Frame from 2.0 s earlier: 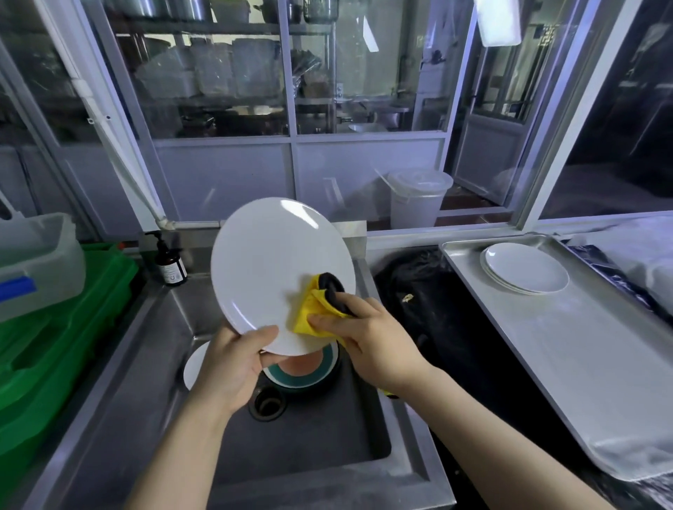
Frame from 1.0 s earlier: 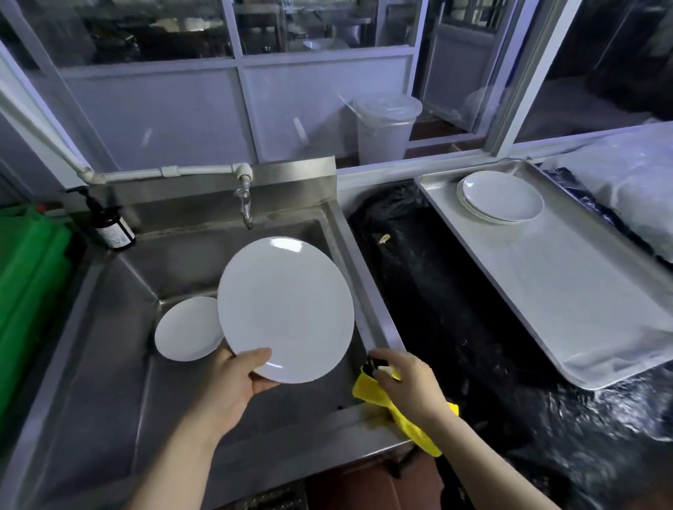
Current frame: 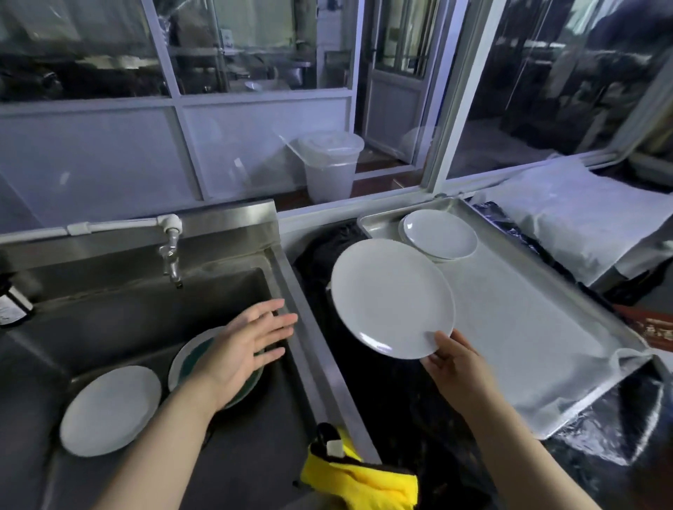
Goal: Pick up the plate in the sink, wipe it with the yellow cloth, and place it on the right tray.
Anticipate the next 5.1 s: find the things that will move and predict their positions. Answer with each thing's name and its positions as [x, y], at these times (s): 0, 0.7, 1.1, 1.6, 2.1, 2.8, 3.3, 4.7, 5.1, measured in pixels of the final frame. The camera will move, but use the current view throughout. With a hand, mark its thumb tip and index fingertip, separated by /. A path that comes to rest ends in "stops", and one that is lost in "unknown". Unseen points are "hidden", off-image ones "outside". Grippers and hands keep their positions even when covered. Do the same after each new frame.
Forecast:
white plate: [393, 299] [455, 239] [447, 230] [444, 236] stops
white plate: [110, 409] [110, 409] [110, 409] [110, 409] [110, 409] [110, 409] [110, 409] [120, 408] [114, 426]
left hand: [270, 314]/[284, 300] [343, 270]/[345, 260] [342, 274]/[346, 263] [356, 277]/[358, 267] [360, 278]/[366, 269] [153, 367]/[165, 347] outside outside outside
right hand: [431, 336]/[426, 324] [468, 259]/[469, 255] [461, 251]/[464, 247] [462, 254]/[464, 258] [453, 258]/[441, 266] [281, 328]/[265, 331] [139, 450]/[134, 459] [136, 436]/[144, 434] [140, 445]/[145, 435]

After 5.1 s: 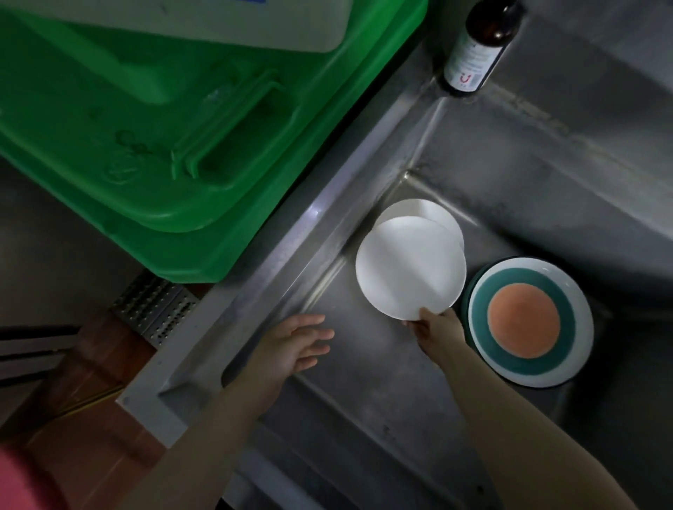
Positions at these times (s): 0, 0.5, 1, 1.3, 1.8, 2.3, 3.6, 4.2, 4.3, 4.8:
white plate: [410, 268] [423, 259] [505, 381] hidden hidden hidden outside outside outside hidden
left hand: [312, 334]/[324, 321] [320, 317]/[313, 286] [211, 324]/[248, 326] unknown
right hand: [416, 313]/[420, 303] [469, 321]/[474, 311] unknown

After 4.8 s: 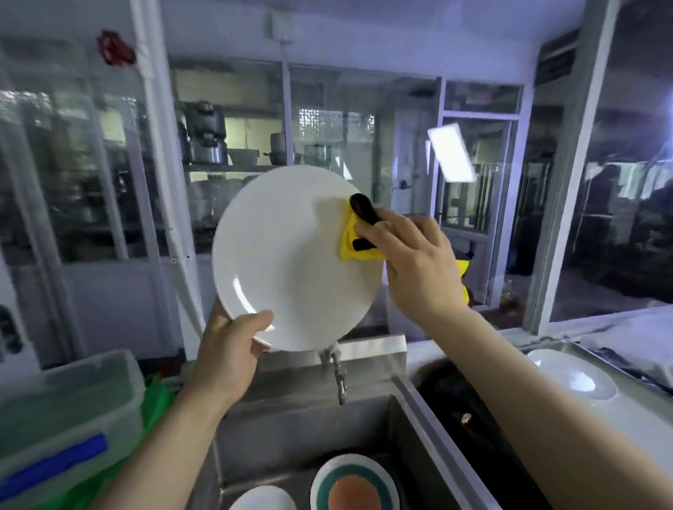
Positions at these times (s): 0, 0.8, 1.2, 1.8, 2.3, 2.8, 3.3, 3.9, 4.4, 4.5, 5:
white plate: [299, 258] [256, 186] [265, 209] [275, 246] [264, 254] [234, 249] [210, 243] [268, 249] [300, 268] [293, 268] [256, 283]
yellow cloth with black trim: [370, 233] [287, 200] [301, 179] [218, 203] [227, 220] [189, 290] [286, 275] [318, 281] [323, 322] [327, 323] [344, 333]
left hand: [267, 314]/[258, 279] [249, 246]/[224, 206] [258, 269]/[240, 227] [253, 290]/[246, 253] [242, 299]/[235, 259] [152, 273]/[213, 256] [144, 270]/[161, 266] [226, 272]/[232, 256] [250, 323]/[264, 271] [250, 312]/[259, 267] [219, 303]/[220, 284]
right hand: [395, 245]/[364, 225] [317, 237]/[281, 184] [313, 205]/[297, 146] [254, 219]/[219, 160] [253, 227]/[230, 171] [215, 286]/[170, 272] [329, 289]/[275, 256] [327, 245]/[320, 212] [326, 239]/[306, 251] [325, 249]/[311, 256] [331, 270]/[331, 285]

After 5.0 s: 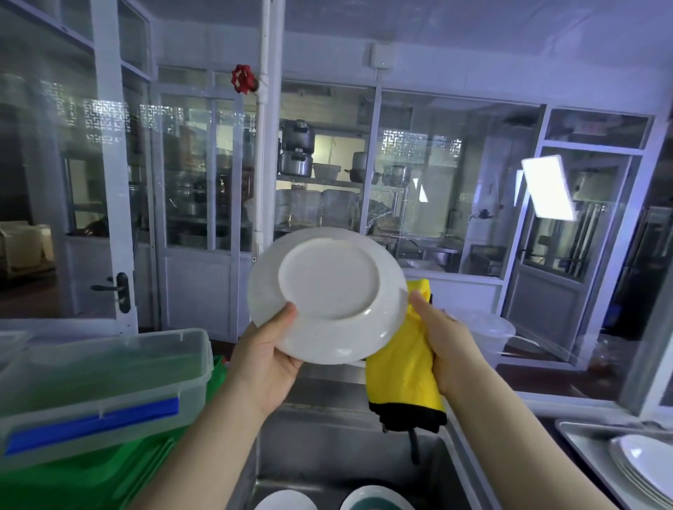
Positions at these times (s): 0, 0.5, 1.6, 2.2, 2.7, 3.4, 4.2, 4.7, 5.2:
white plate: [328, 295] [338, 313] [283, 286] [312, 312] [291, 314] [266, 296] [307, 316] [332, 327] [307, 269]
yellow cloth with black trim: [405, 363] [412, 303] [334, 352] [347, 352] [342, 365] [300, 395] [389, 389] [435, 359] [406, 311]
left hand: [294, 308]/[296, 290] [328, 354]/[329, 354] [271, 321]/[261, 292] [296, 351]/[300, 323] [271, 354]/[279, 327] [244, 332]/[255, 306] [283, 370]/[291, 326] [264, 303]/[284, 309] [288, 284]/[285, 269]
right hand: [401, 295]/[397, 310] [413, 256]/[417, 226] [335, 345]/[320, 300] [359, 333]/[337, 289] [366, 363]/[324, 336] [321, 396]/[284, 353] [377, 314]/[364, 303] [402, 293]/[381, 293] [390, 286]/[391, 261]

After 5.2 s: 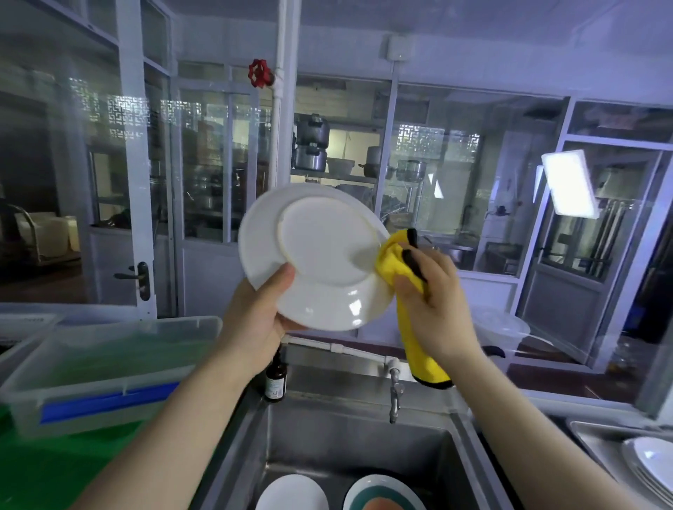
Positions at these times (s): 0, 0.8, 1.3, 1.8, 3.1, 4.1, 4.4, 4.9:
white plate: [317, 257] [336, 278] [393, 293] [408, 302] [409, 346] [412, 357] [413, 346] [403, 354]
yellow cloth with black trim: [412, 300] [383, 346] [408, 361] [415, 389] [527, 396] [466, 425] [465, 427] [515, 377]
left hand: [298, 270]/[296, 256] [344, 309]/[346, 321] [371, 346]/[380, 295] [388, 352]/[382, 278] [393, 412]/[377, 361] [397, 442]/[389, 365] [387, 385]/[402, 368] [370, 373]/[380, 362]
right hand: [397, 275]/[399, 251] [364, 312]/[364, 271] [454, 268]/[409, 270] [449, 319]/[428, 297] [495, 351]/[512, 322] [430, 416]/[391, 393] [435, 412]/[397, 400] [519, 389]/[486, 351]

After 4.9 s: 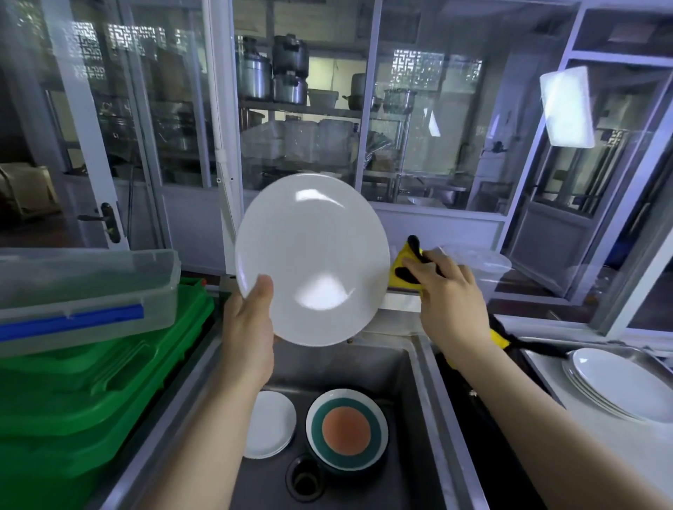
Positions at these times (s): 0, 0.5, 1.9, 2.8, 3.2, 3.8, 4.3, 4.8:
white plate: [312, 260] [307, 364] [525, 445] [643, 391] [634, 387] [624, 383] stops
yellow cloth with black trim: [415, 273] [438, 475] outside stops
left hand: [267, 274]/[278, 264] [261, 358]/[267, 354] [460, 423]/[468, 418] [515, 383]/[526, 379] [519, 387]/[526, 381] [507, 396]/[514, 391] [447, 401]/[457, 396] [223, 464]/[239, 448]
right hand: [437, 294]/[408, 259] [446, 490]/[425, 446] [586, 491]/[576, 475] [669, 414]/[665, 419] outside/[669, 417] [644, 422]/[631, 429] [560, 416]/[540, 419] [366, 454]/[351, 458]

